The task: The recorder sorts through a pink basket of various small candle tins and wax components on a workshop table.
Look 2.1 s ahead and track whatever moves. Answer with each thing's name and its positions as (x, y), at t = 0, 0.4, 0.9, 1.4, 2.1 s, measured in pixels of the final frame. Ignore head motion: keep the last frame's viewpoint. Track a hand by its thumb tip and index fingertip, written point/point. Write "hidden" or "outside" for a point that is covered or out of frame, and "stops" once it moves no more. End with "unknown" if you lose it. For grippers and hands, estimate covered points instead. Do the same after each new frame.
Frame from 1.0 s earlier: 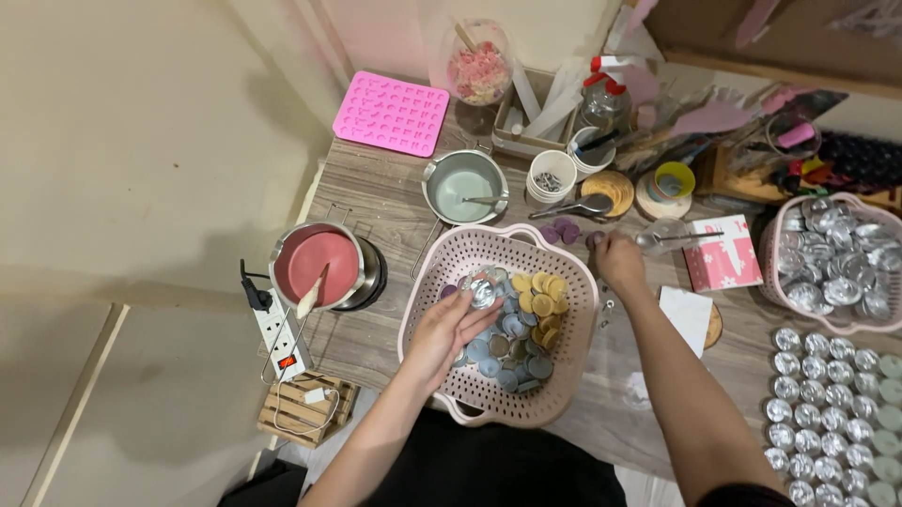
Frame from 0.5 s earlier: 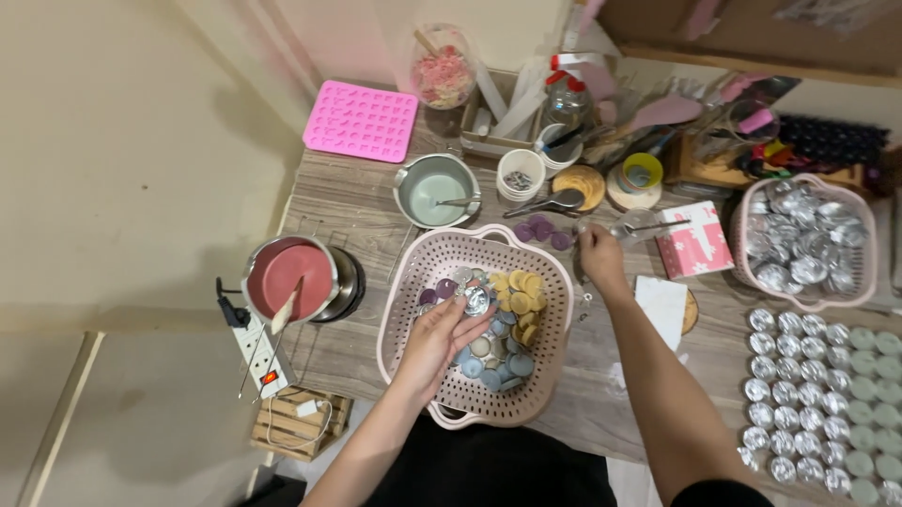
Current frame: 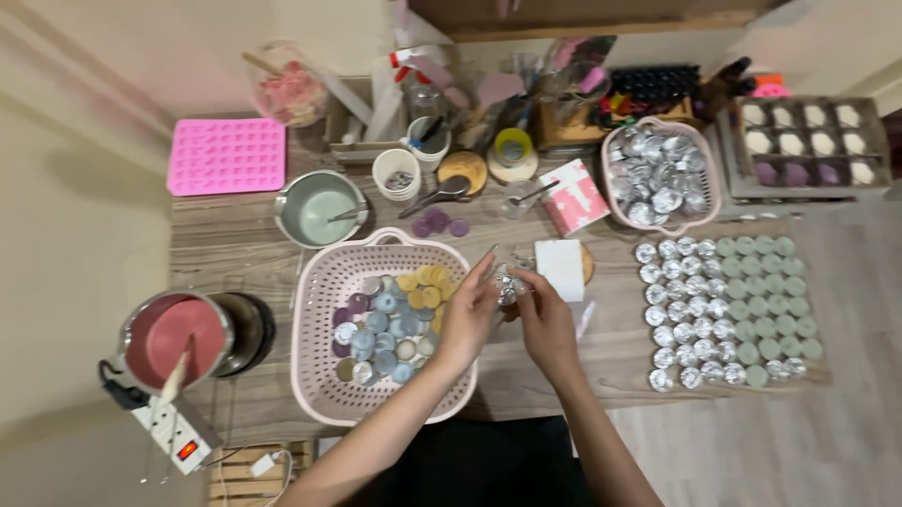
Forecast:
empty silver tealight tin: (507, 287) (671, 222) hidden hidden hidden
tealight candle in silver tin: (345, 332) (345, 332) (347, 339) (353, 338) (364, 335)
left hand: (495, 291)/(489, 260) (420, 303)/(398, 279) (349, 351)/(334, 326) (363, 322)/(349, 301) (381, 327)/(385, 301)
right hand: (516, 289)/(509, 274) (671, 221)/(669, 219) (636, 250)/(660, 234) (457, 326)/(458, 295) (431, 317)/(428, 322)

